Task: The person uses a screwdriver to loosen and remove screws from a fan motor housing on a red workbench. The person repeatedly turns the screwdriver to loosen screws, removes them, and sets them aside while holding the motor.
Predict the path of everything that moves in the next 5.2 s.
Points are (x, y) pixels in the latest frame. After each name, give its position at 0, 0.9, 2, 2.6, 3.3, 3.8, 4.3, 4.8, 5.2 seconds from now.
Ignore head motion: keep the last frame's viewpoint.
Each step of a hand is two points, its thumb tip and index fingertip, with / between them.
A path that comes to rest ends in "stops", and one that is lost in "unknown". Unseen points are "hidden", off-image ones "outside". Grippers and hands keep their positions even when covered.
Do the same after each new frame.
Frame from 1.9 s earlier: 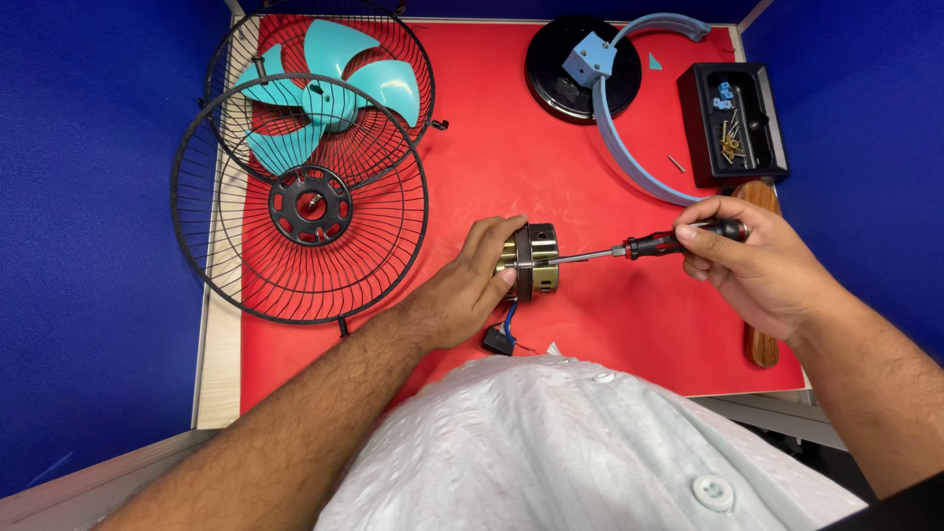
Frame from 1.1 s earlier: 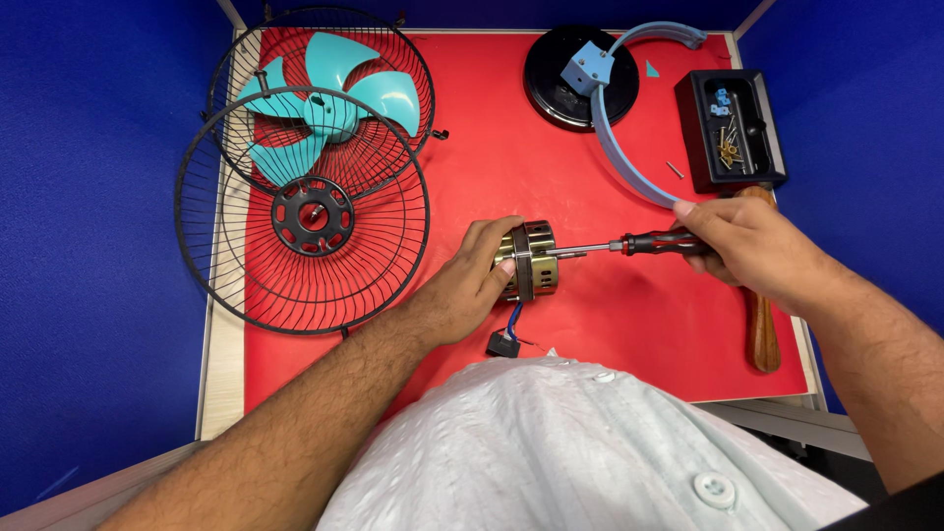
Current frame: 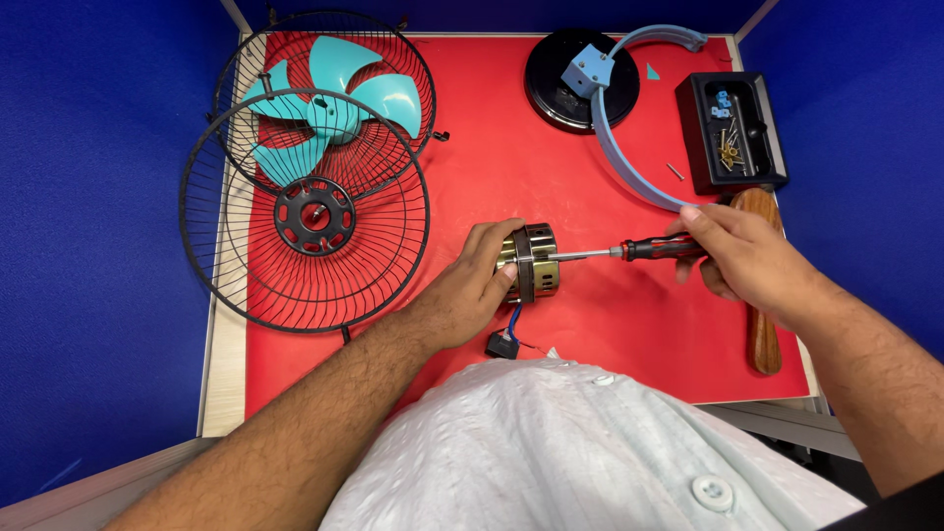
right hand: (687, 214)/(668, 241) (685, 228)/(678, 241) (683, 230)/(677, 246) (682, 230)/(676, 244) (691, 237)/(680, 223) (683, 253)/(675, 246) (674, 224)/(683, 267) (693, 211)/(665, 242) (680, 251)/(671, 234)

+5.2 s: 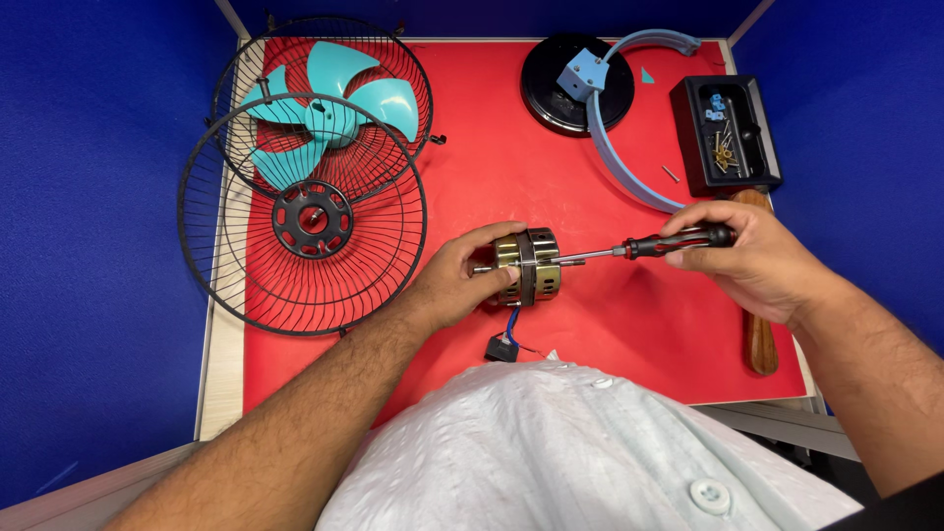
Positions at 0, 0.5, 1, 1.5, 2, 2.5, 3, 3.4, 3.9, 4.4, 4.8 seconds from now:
right hand: (677, 253)/(669, 236) (688, 248)/(678, 236) (682, 246)/(681, 263) (675, 222)/(680, 261) (675, 229)/(671, 256) (686, 237)/(665, 228) (689, 246)/(672, 227) (687, 236)/(678, 234) (686, 222)/(687, 258) (678, 223)/(682, 262) (691, 231)/(676, 239)

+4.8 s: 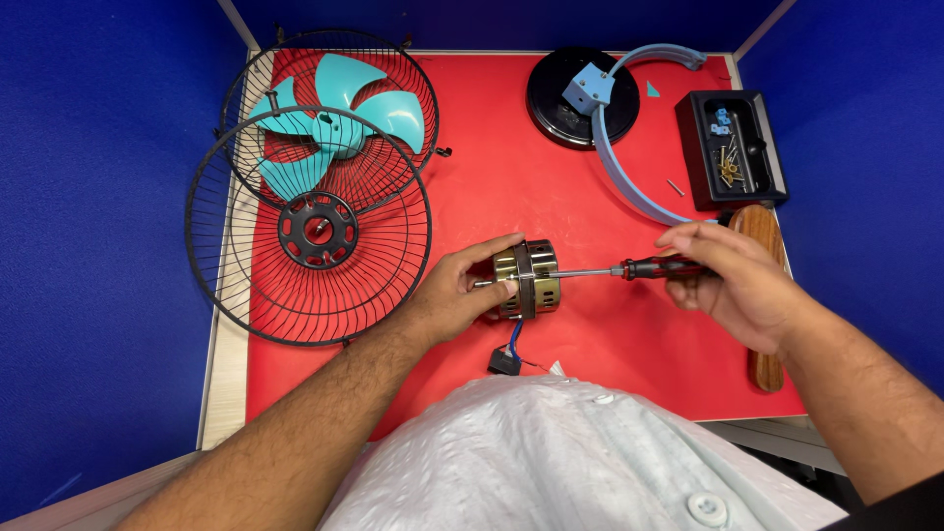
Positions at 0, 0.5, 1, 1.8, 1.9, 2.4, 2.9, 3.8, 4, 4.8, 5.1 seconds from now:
right hand: (692, 247)/(677, 256) (682, 248)/(681, 242) (683, 263)/(676, 254) (666, 240)/(661, 269) (673, 248)/(670, 260) (665, 247)/(682, 279) (669, 238)/(664, 263) (675, 260)/(672, 251) (675, 231)/(678, 268) (669, 262)/(663, 251) (661, 246)/(661, 281)

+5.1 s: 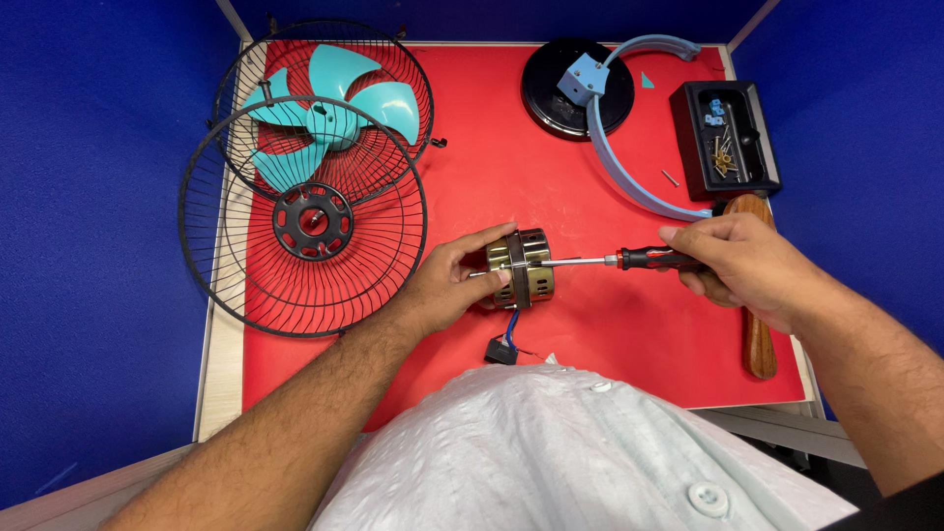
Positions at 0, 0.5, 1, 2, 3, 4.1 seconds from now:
right hand: (661, 233)/(662, 269) (683, 217)/(679, 262) (681, 224)/(661, 250) (681, 230)/(666, 237) (679, 250)/(673, 240) (675, 248)/(670, 244)

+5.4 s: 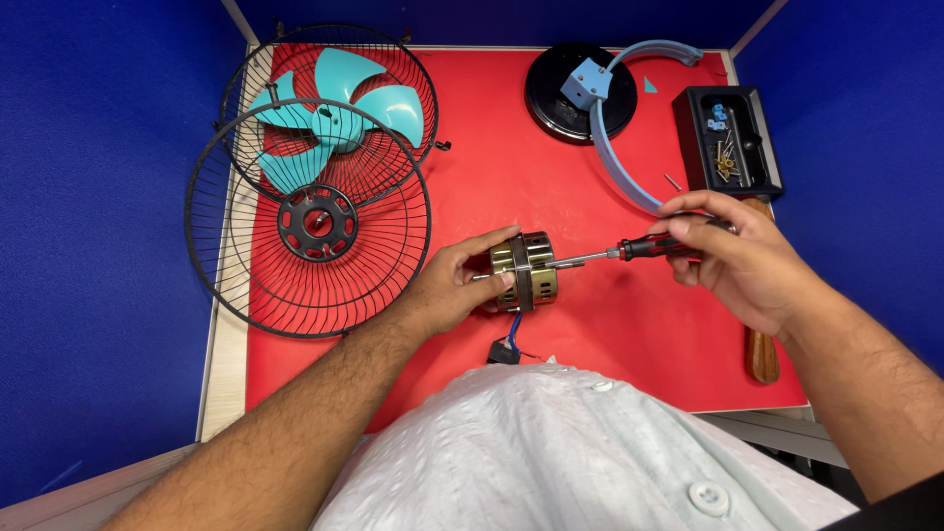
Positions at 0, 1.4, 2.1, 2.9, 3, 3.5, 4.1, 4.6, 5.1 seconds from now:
left hand: (509, 283)/(517, 229) (509, 282)/(517, 228) (512, 269)/(511, 248) (505, 251)/(498, 241) (504, 251)/(497, 241) (486, 252)/(480, 240) (482, 250)/(476, 245) (503, 256)/(498, 248) unknown
right hand: (691, 230)/(679, 225) (674, 220)/(680, 261) (671, 264)/(672, 263) (679, 264)/(674, 262) (677, 265)/(674, 262) (675, 249)/(669, 241) stops

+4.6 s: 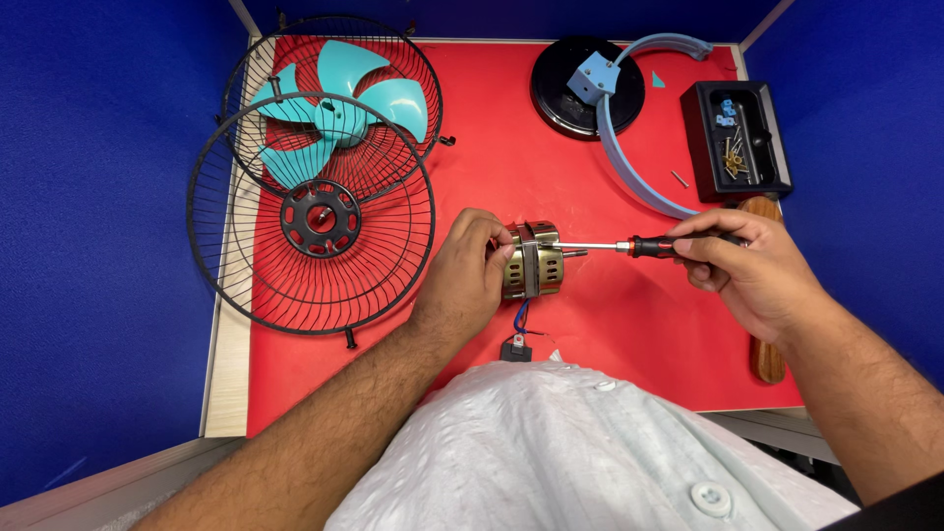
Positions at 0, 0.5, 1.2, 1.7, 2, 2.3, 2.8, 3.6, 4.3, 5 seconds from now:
black and red screwdriver: (647, 246) (644, 247) (638, 244) (640, 243) (644, 233) (640, 240) (642, 230) (641, 239) (613, 245) (621, 254)
brass-colored fan motor with wired capacitor: (531, 260) (529, 260) (527, 259) (531, 262) (534, 261) (532, 261) (535, 257) (520, 231) (514, 235) (520, 240)
right hand: (685, 246)/(678, 235) (680, 245)/(675, 237) (676, 223)/(675, 249) (672, 218)/(672, 253) (682, 238)/(679, 220) (673, 219)/(670, 245) (673, 226)/(665, 217) (663, 249)/(672, 235) (616, 245)/(627, 213) (519, 206)/(516, 202)

